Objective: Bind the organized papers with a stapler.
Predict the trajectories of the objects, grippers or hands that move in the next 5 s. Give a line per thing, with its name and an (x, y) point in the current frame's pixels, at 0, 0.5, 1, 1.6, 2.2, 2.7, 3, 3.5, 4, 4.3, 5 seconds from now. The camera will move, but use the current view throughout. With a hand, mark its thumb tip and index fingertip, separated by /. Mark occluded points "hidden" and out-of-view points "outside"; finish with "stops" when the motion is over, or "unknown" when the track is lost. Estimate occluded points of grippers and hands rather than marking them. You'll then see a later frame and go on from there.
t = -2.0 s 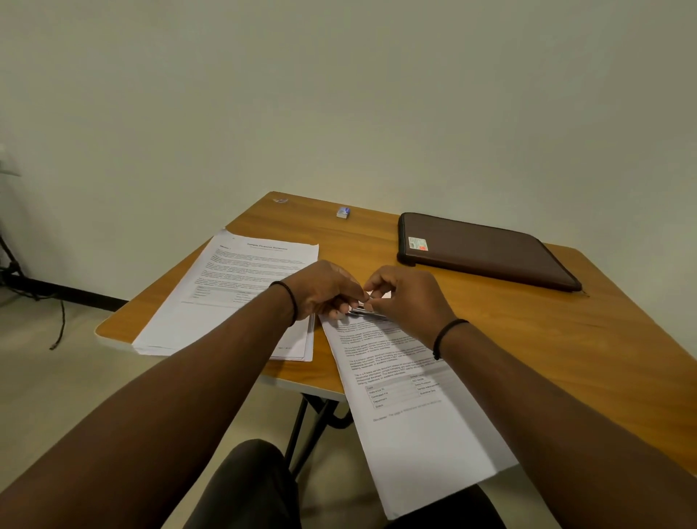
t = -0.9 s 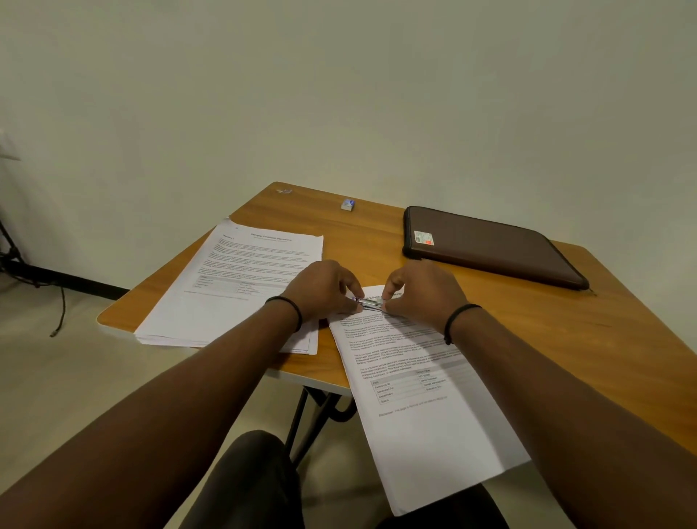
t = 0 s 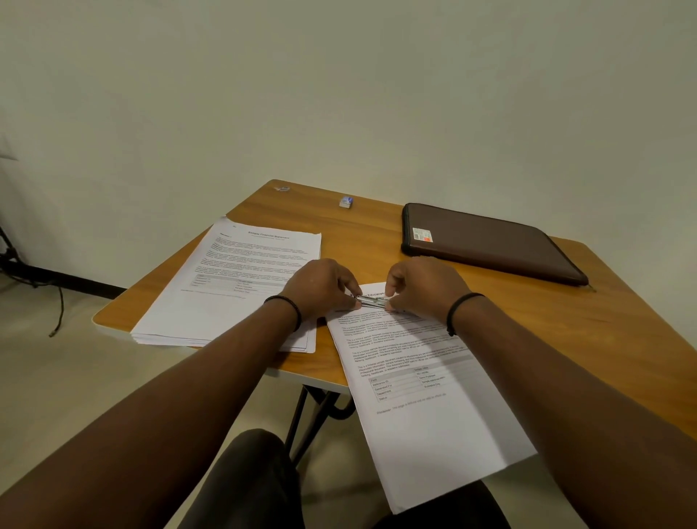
small blue and silver stapler: (372, 302) (372, 303) (375, 302) (372, 300) (392, 302) (371, 295) (357, 308) (378, 292) (424, 234) (435, 268) (436, 280)
left hand: (360, 301)/(361, 291) (359, 301)/(361, 293) (359, 300)/(359, 293) (358, 300)/(357, 296) (360, 306)/(355, 299) (341, 296)/(349, 278) (335, 293)/(347, 278) (337, 294)/(347, 276) (336, 292)/(347, 278) (341, 291)/(348, 277) (348, 286)/(356, 277)
right hand: (389, 301)/(391, 297) (389, 294)/(383, 300) (391, 298)/(396, 287) (387, 298)/(375, 290) (420, 306)/(426, 298) (371, 290)/(369, 289) (360, 317)/(356, 300) (374, 306)/(378, 294) (418, 245)/(426, 231) (428, 260)/(434, 264) (434, 285)/(436, 291)

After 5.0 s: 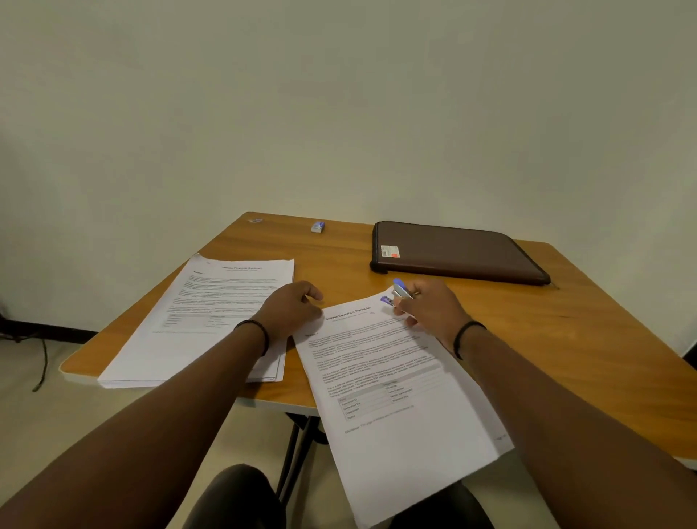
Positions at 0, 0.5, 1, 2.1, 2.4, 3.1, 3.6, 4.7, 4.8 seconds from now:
small blue and silver stapler: (400, 293) (384, 312) (393, 300) (469, 240) (508, 192) (487, 279) (512, 205) (447, 264) (445, 268)
thin set of printed papers: (392, 400) (392, 400) (389, 398) (383, 311) (405, 242) (402, 299) (410, 313) (397, 375) (400, 376)
left hand: (316, 307)/(323, 298) (338, 316)/(331, 301) (337, 316)/(328, 297) (346, 259)/(346, 256) (373, 206)/(375, 200) (330, 204)/(337, 217) (346, 217)/(350, 230) (411, 276)/(405, 285) (412, 279)/(405, 289)
right hand: (398, 298)/(401, 303) (368, 332)/(381, 321) (390, 308)/(392, 295) (434, 245)/(434, 241) (462, 191)/(469, 189) (450, 271)/(444, 265) (475, 205)/(482, 210) (419, 274)/(425, 274) (421, 273)/(427, 277)

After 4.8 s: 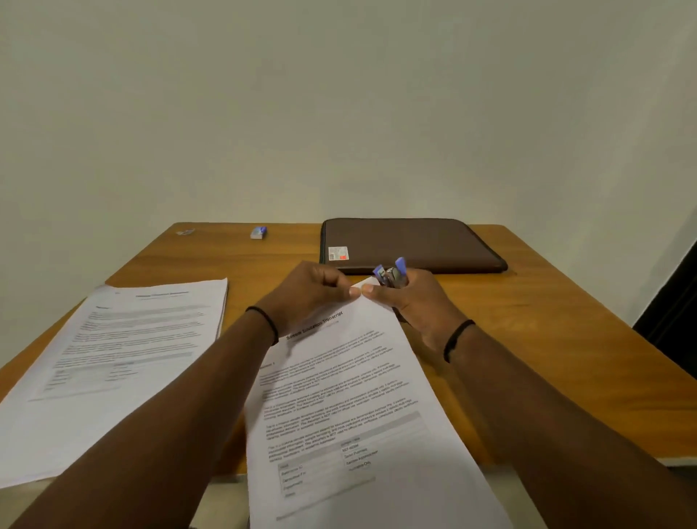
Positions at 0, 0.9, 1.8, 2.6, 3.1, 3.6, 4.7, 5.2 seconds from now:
small blue and silver stapler: (391, 276) (358, 305) (352, 312) (377, 309) (371, 314) (361, 321) stops
thin set of printed papers: (351, 409) (339, 403) (338, 409) (342, 410) (364, 372) (163, 316) (107, 251) (139, 273)
thick stack of printed papers: (112, 360) (112, 360) (112, 360) (112, 360) (112, 360) (112, 360) (175, 382) hidden
left hand: (356, 292)/(350, 304) (344, 306)/(341, 315) (350, 305)/(342, 320) (346, 307)/(350, 308) (317, 253)/(308, 256) (45, 278)/(49, 327) (85, 231)/(95, 214) (113, 254)/(117, 277)
right hand: (364, 285)/(372, 287) (362, 304)/(360, 321) (352, 309)/(366, 329) (385, 288)/(385, 300) (378, 283)/(381, 298) (244, 257)/(245, 268) (183, 230)/(195, 217) (195, 286)/(221, 261)

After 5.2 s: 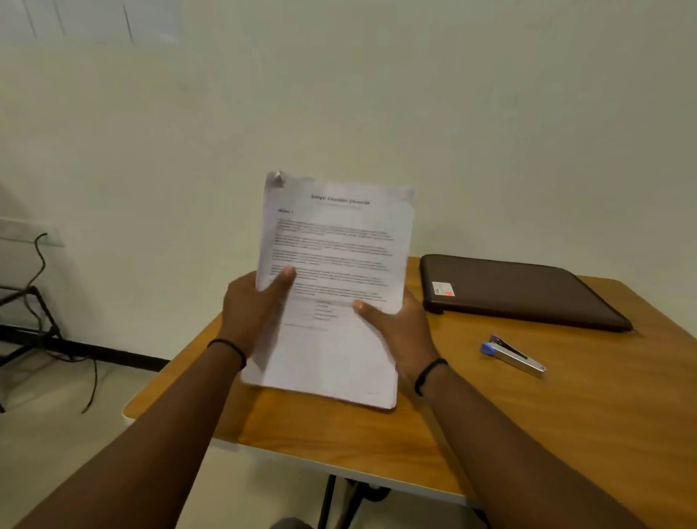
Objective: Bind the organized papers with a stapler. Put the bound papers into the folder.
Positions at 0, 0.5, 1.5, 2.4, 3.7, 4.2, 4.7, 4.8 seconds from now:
small blue and silver stapler: (513, 354) (502, 347) (396, 267) stops
thin set of printed papers: (332, 287) (326, 354) (330, 346) stops
brown zippered folder: (516, 291) (516, 291) (516, 291) (513, 289) (530, 327) (539, 331) stops
left hand: (292, 267)/(289, 285) (292, 319)/(263, 329) (365, 300)/(359, 286) (357, 302)/(351, 288) (560, 402)/(531, 364) (455, 359)/(496, 344) (619, 404)/(611, 358) (621, 405)/(615, 362)
right hand: (352, 302)/(366, 283) (496, 351)/(519, 338) (391, 283)/(391, 265) (430, 299)/(449, 287) (641, 375)/(622, 350) (654, 358)/(685, 367) outside/(691, 415) outside/(682, 406)

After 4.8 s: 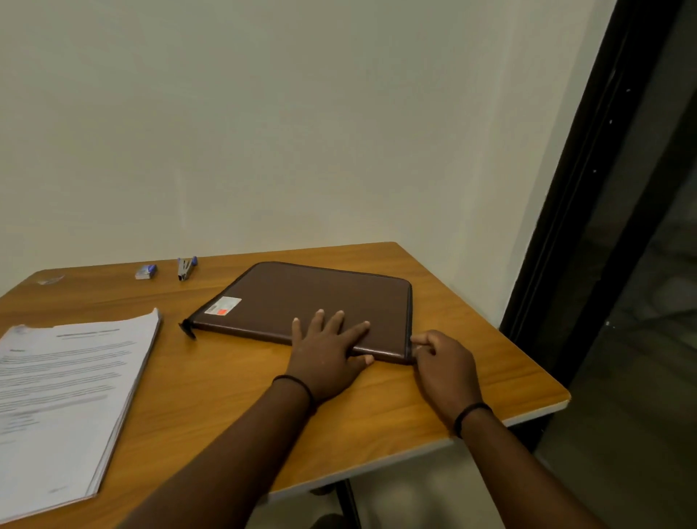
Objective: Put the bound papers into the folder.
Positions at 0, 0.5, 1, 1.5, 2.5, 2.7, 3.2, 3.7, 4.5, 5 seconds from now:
brown zippered folder: (310, 308) (323, 320) (354, 325) (345, 324) (334, 320) (333, 323) (325, 330) (309, 346) (298, 344) (274, 358)
left hand: (370, 355)/(367, 319) (370, 348)/(366, 338) (338, 337)/(323, 313) (335, 360)/(329, 331) (301, 398)/(314, 375) (315, 394)/(324, 364) (318, 395)/(324, 358) (311, 415)/(332, 380) (309, 405)/(318, 370) (351, 370)/(357, 336)
right hand: (422, 344)/(408, 340) (408, 390)/(418, 399) (354, 412)/(363, 423) (363, 398)/(368, 406) (363, 383)/(367, 398) (359, 384)/(356, 401) (399, 395)/(400, 404) (396, 367)/(402, 381) (408, 344)/(408, 357) (402, 374)/(404, 380)

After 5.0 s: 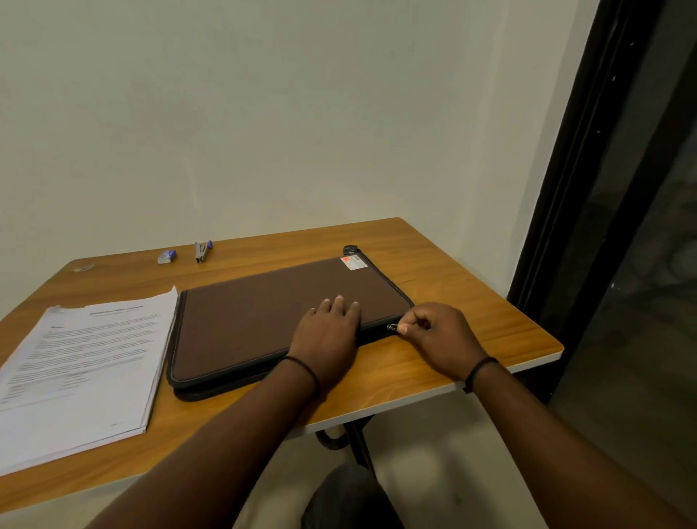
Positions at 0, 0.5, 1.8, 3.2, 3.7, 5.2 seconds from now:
brown zippered folder: (285, 320) (304, 323) (317, 306) (354, 293) (355, 287) (332, 204)
left hand: (354, 327)/(359, 298) (360, 347)/(364, 326) (385, 330)/(375, 319) (281, 302)/(264, 344) (307, 300)/(286, 327) (242, 242)/(252, 255)
right hand: (402, 329)/(403, 334) (421, 287)/(424, 295) (414, 264)/(412, 276) (410, 238)/(407, 258) (404, 226)/(398, 226) (423, 202)/(396, 225)

